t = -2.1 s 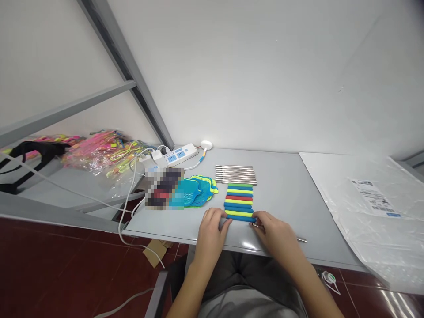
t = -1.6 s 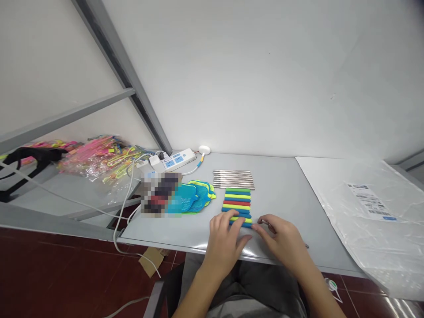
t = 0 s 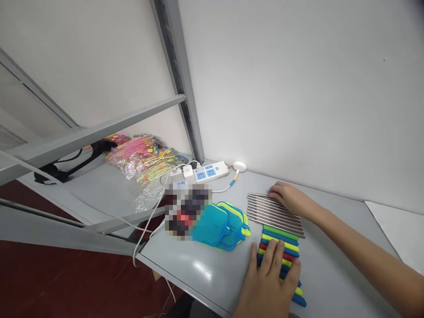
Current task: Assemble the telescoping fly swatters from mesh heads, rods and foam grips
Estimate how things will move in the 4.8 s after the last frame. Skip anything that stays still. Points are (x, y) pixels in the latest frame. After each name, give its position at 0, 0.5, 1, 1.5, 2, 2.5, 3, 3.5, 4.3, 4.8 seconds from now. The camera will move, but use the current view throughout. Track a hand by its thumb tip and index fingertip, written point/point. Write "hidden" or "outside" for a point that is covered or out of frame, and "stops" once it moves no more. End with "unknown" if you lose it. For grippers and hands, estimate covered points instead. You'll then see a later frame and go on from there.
blue foam grip: (298, 299) (298, 299) (298, 299) (298, 299) (298, 299) (298, 299) (298, 299) (298, 299) outside (293, 284)
blue mesh swatter head: (210, 225) (210, 225) (210, 225) (210, 225) (229, 224) (225, 218) (222, 215) stops
stack of blue and green mesh heads: (228, 226) (228, 226) (228, 226) (228, 226) (239, 225) (242, 222) (238, 222) stops
left hand: (305, 308)/(299, 262) (307, 308)/(299, 257) (308, 278)/(299, 238) (260, 261)/(264, 242) (252, 247)/(243, 221) (254, 248)/(250, 222) (270, 295)/(277, 288) (273, 303)/(276, 292) (271, 296)/(277, 276) (270, 291)/(278, 275)
right hand: (271, 192)/(269, 197) (272, 196)/(269, 199) (272, 188)/(271, 190) (277, 198)/(276, 193) (314, 276)/(304, 254) (329, 315)/(330, 286) (325, 302)/(332, 270) (331, 309)/(332, 275) (331, 307)/(330, 275) (342, 287)/(328, 267)

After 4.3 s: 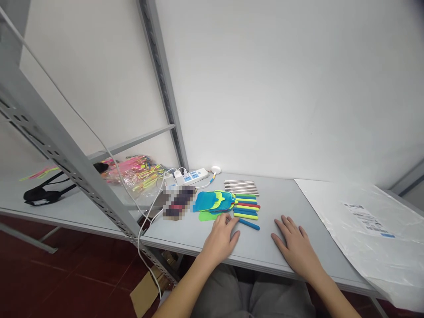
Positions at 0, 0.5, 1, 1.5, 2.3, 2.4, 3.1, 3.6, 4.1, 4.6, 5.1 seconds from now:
blue foam grip: (248, 224) (247, 219) (246, 217) (246, 217) (246, 217) (246, 217) (239, 213) (254, 218) (255, 223) (253, 221) (253, 218)
telescoping metal rod: hidden hidden hidden (240, 180) (273, 196) (275, 202) (285, 213) (279, 193) (277, 191) (276, 192) (262, 200)
left hand: (238, 231)/(241, 220) (237, 229)/(241, 219) (238, 235)/(240, 219) (236, 234)/(239, 218) (236, 224)/(237, 214) (237, 224)/(238, 218) (243, 211)/(241, 211) (257, 217)/(260, 222) (257, 224)/(260, 226) (257, 220)/(260, 224) (258, 215)/(262, 221)
right hand: (275, 234)/(276, 221) (273, 214)/(270, 211) (226, 177)/(227, 180) (227, 180)/(229, 181) (281, 186)/(284, 184) (282, 194)/(285, 191) (277, 210)/(274, 212) (278, 189)/(271, 197) (274, 188)/(267, 195) (268, 191)/(263, 200) (258, 196)/(255, 190)

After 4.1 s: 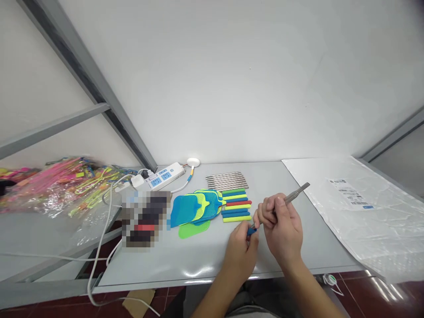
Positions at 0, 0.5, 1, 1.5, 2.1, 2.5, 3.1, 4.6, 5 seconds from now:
blue foam grip: (251, 231) (248, 231) (248, 230) (223, 231) (235, 227) (165, 254) (148, 259) (248, 243) (242, 253)
telescoping metal rod: (284, 203) (283, 207) (263, 215) (260, 217) (249, 209) (165, 229) (150, 236) (262, 226) (256, 231)
blue mesh swatter head: (185, 209) (185, 209) (185, 209) (185, 209) (185, 209) (181, 213) (189, 213) (310, 210) (311, 219)
left hand: (253, 233)/(257, 235) (253, 230)/(257, 235) (255, 227)/(259, 231) (195, 214)/(210, 208) (224, 226)/(232, 226) (174, 248)/(185, 251) (147, 256)/(167, 258) (256, 241)/(255, 246) (254, 251)/(252, 257)
right hand: (278, 198)/(270, 211) (272, 205)/(265, 219) (257, 212)/(250, 200) (269, 208)/(261, 212) (253, 205)/(246, 210) (181, 224)/(174, 214) (177, 230)/(174, 219) (332, 210)/(316, 204) (336, 230)/(326, 225)

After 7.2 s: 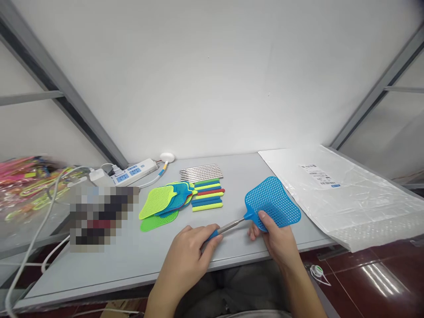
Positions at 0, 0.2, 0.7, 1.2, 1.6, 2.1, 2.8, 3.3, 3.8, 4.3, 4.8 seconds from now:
blue foam grip: (211, 236) (213, 239) (206, 248) (191, 255) (160, 262) (103, 232) (43, 234) (117, 226) (18, 253) (92, 229) (38, 247)
telescoping metal rod: (231, 226) (229, 229) (225, 237) (226, 242) (206, 247) (210, 219) (197, 209) (217, 213) (213, 216) (228, 208) (223, 211)
blue mesh swatter head: (272, 204) (270, 206) (265, 210) (276, 229) (260, 233) (303, 215) (299, 190) hidden hidden hidden hidden
left hand: (220, 238)/(222, 234) (219, 243)/(220, 237) (216, 248)/(217, 243) (190, 262)/(197, 257) (194, 253)/(204, 233) (150, 217)/(164, 218) (89, 224)/(119, 226) (148, 216)/(175, 217) (68, 241)/(115, 234) (114, 223)/(142, 226) (172, 219)/(201, 215)
right hand: (259, 212)/(259, 223) (256, 213)/(257, 231) (244, 226)/(247, 243) (242, 231)/(245, 247) (226, 232)/(228, 251) (260, 204)/(266, 221) (244, 194)/(245, 219) (245, 195)/(247, 221) (295, 191)/(299, 212) (271, 190)/(274, 215) (250, 193)/(250, 218)

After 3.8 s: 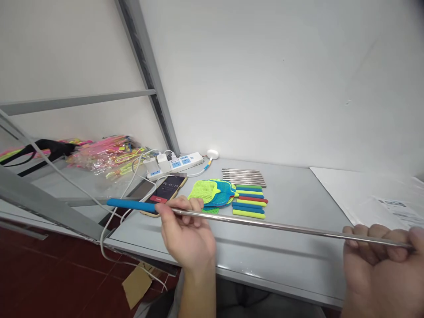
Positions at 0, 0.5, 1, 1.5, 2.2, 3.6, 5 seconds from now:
blue foam grip: (132, 205) (171, 202) (142, 204) (130, 188) (145, 195) (170, 209) (192, 213)
telescoping metal rod: (278, 227) (295, 224) (287, 225) (288, 220) (288, 232) (287, 232) (267, 223)
blue mesh swatter head: hidden hidden hidden outside hidden outside (396, 240)
left hand: (158, 206)/(187, 213) (186, 202)/(206, 213) (232, 215)/(263, 222) (199, 200)/(216, 203) (168, 199)/(173, 203) (159, 199)/(171, 208) (178, 202)/(185, 219)
right hand: (394, 233)/(404, 265) (350, 219)/(354, 253) (323, 215)/(318, 245) (388, 220)/(384, 257) outside (397, 233)/(384, 221) (350, 213)/(309, 192)

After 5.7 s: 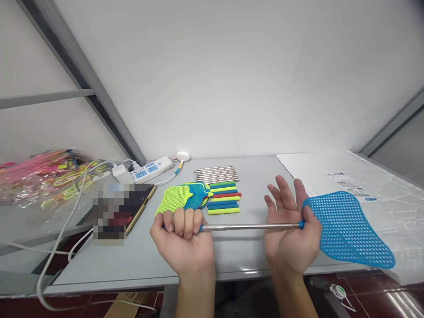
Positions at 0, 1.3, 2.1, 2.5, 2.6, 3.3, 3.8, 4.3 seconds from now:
blue foam grip: (197, 229) hidden (281, 194) hidden hidden hidden hidden hidden
telescoping metal rod: (252, 227) hidden (274, 184) hidden hidden hidden hidden hidden
blue mesh swatter head: (348, 230) hidden (264, 168) (262, 166) (262, 166) (262, 166) (262, 166) hidden
yellow-green foam grip: (224, 211) (224, 211) (224, 211) (221, 219) (218, 217) (227, 218) (232, 218) (231, 217)
telescoping metal rod: hidden (213, 169) (213, 169) (213, 169) (213, 169) (212, 162) (210, 155) (246, 161)
left hand: (165, 210)/(171, 232) (270, 222)/(269, 223) (210, 221)/(215, 215) (212, 225)/(214, 223) (212, 220)/(214, 219) (247, 226)/(232, 226) (244, 224)/(240, 213) (241, 214)/(242, 226)

